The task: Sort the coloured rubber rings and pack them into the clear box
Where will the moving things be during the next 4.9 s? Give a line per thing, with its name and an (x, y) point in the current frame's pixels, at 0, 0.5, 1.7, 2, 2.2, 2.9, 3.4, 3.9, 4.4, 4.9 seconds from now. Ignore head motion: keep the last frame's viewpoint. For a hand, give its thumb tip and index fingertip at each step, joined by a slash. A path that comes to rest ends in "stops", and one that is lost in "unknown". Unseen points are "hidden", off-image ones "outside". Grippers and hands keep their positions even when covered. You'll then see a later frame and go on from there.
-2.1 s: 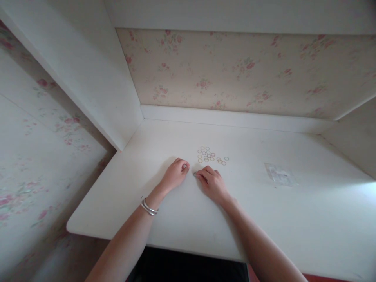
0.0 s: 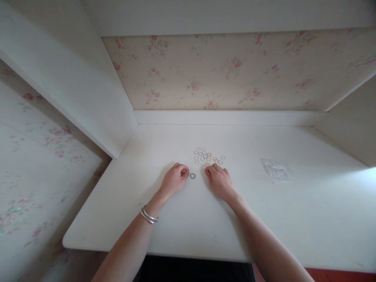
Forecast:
yellow rubber ring: (205, 168) (199, 176) (200, 176) (200, 176) hidden hidden hidden hidden hidden hidden
yellow rubber ring: (197, 161) (197, 161) (197, 162) (199, 171) (201, 176) hidden hidden hidden hidden hidden
yellow rubber ring: (209, 159) (209, 159) (209, 159) (209, 159) (209, 159) (210, 159) (210, 164) (200, 175) (200, 176) hidden
left hand: (188, 172)/(189, 172) (188, 172)/(189, 172) (198, 164)/(199, 166) (199, 169)/(201, 171) (201, 175)/(203, 178) (201, 178)/(202, 181) (202, 178)/(203, 180) (193, 173)/(194, 173) (186, 170)/(188, 170) (196, 161)/(197, 161)
right hand: (208, 171)/(207, 174) (202, 177)/(200, 179) (217, 163)/(214, 163) (217, 162)/(214, 163) (217, 163)/(214, 163) (213, 166)/(212, 159) (213, 167)/(210, 168) (207, 175)/(203, 175) (204, 177)/(200, 178) (222, 162)/(218, 162)

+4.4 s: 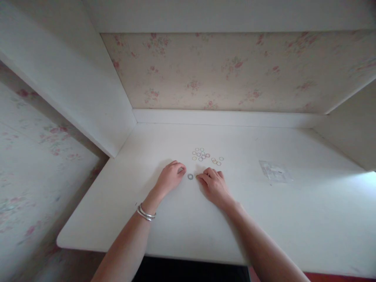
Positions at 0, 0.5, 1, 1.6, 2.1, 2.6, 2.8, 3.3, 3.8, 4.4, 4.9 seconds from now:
yellow rubber ring: (194, 158) (194, 158) (196, 160) (200, 177) hidden hidden hidden hidden hidden hidden hidden
yellow rubber ring: (214, 161) (214, 161) (214, 161) (215, 163) (200, 175) (198, 176) (198, 177) (197, 176) hidden hidden hidden
pink rubber ring: (219, 164) (219, 164) (219, 164) (219, 164) (219, 164) (219, 164) (219, 164) (219, 164) (216, 167) (210, 171) (206, 176)
left hand: (184, 170)/(186, 170) (194, 162)/(195, 162) (197, 163)/(197, 165) (200, 177)/(200, 178) (184, 166)/(185, 166) (184, 167)/(185, 167) (185, 167)/(186, 168) (185, 167)/(186, 168) (186, 168)/(187, 170) stops
right hand: (201, 178)/(198, 178) (220, 163)/(216, 163) (227, 162)/(223, 160) (218, 166)/(214, 167) (206, 173)/(203, 175) (201, 177)/(198, 178) (200, 179)/(197, 178) (200, 179)/(197, 178) (214, 168)/(213, 168) (213, 172)/(211, 174) (210, 173)/(207, 174)

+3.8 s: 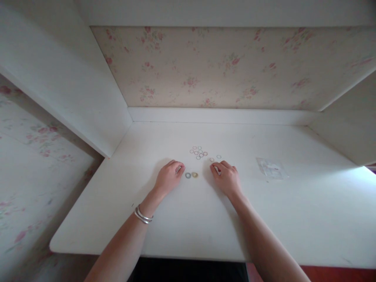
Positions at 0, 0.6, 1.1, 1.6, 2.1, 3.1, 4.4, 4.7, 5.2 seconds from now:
pink rubber ring: (214, 165) (208, 169) (203, 175) (202, 175) (202, 175) (202, 175) hidden hidden hidden
pink rubber ring: (212, 160) (212, 160) (212, 160) (212, 166) (202, 175) hidden hidden hidden hidden
left hand: (183, 167)/(184, 169) (184, 168)/(185, 170) (184, 169)/(185, 170) (185, 169)/(186, 170) (185, 169)/(186, 171) (193, 155)/(193, 153) (189, 164)/(189, 164) (190, 166)/(191, 166) (188, 166)/(190, 167)
right hand: (212, 167)/(210, 167) (210, 171)/(208, 173) (207, 172)/(205, 173) (214, 168)/(212, 169) (204, 176)/(202, 178) (214, 164)/(210, 164) (210, 163)/(209, 154) (210, 161)/(209, 159) (210, 161)/(208, 160)

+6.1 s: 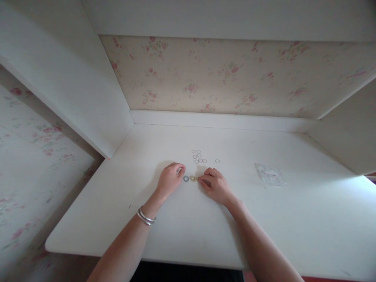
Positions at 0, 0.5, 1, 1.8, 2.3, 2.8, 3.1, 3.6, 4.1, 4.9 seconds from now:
pink rubber ring: (205, 161) (205, 161) (208, 161) (206, 161) (203, 177) (202, 179) (202, 179) hidden hidden hidden
pink rubber ring: (194, 151) (194, 151) (194, 151) (194, 151) (194, 151) (194, 151) (194, 151) (194, 151) (192, 150) (201, 179)
left hand: (184, 168)/(186, 169) (186, 165)/(187, 166) (209, 164)/(208, 166) (207, 163)/(206, 165) (202, 176)/(203, 178) (201, 178)/(203, 181) (202, 178)/(202, 180) (178, 170)/(179, 171) stops
right hand: (201, 180)/(199, 181) (207, 174)/(204, 175) (225, 160)/(221, 163) (224, 160)/(220, 164) (222, 161)/(218, 164) (221, 161)/(218, 165) (221, 161)/(218, 166) (206, 162)/(204, 163) (192, 151)/(192, 153) (204, 180)/(200, 180)

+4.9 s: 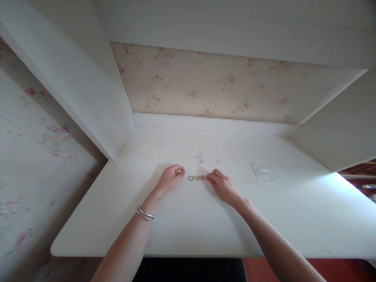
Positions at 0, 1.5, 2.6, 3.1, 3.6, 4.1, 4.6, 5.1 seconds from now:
blue rubber ring: (199, 162) (199, 161) (191, 178) stops
green rubber ring: (217, 162) (217, 162) (217, 162) (217, 162) (218, 163) (210, 176) stops
left hand: (185, 171)/(185, 172) (200, 164)/(200, 165) (192, 178)/(193, 180) (191, 176)/(191, 178) (189, 174)/(190, 175) (189, 173)/(189, 174) (196, 164)/(195, 164) (202, 156)/(201, 158)
right hand: (209, 178)/(205, 179) (223, 170)/(220, 171) (222, 170)/(219, 171) (221, 171)/(217, 171) (220, 165)/(217, 166) (213, 177)/(210, 178) (222, 173)/(218, 174) (222, 172)/(218, 173)

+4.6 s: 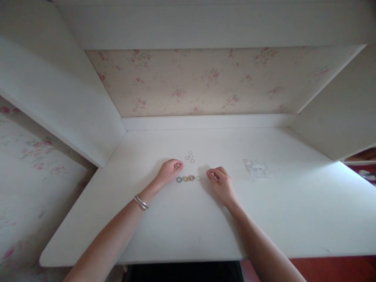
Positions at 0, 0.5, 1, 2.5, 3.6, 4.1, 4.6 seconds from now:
green rubber ring: (192, 157) (191, 156) (191, 156) (199, 177) hidden hidden hidden
green rubber ring: (190, 154) (190, 154) (190, 154) (190, 154) (193, 153) (199, 172) (198, 178)
left hand: (183, 165)/(183, 165) (191, 157)/(191, 158) (192, 157)/(192, 158) (169, 170)/(170, 171) stops
right hand: (209, 173)/(206, 173) (209, 172)/(206, 173) (210, 172)/(207, 173) (203, 180)/(200, 179) (195, 154)/(194, 158) (200, 171)/(199, 172) (200, 179)/(198, 180)

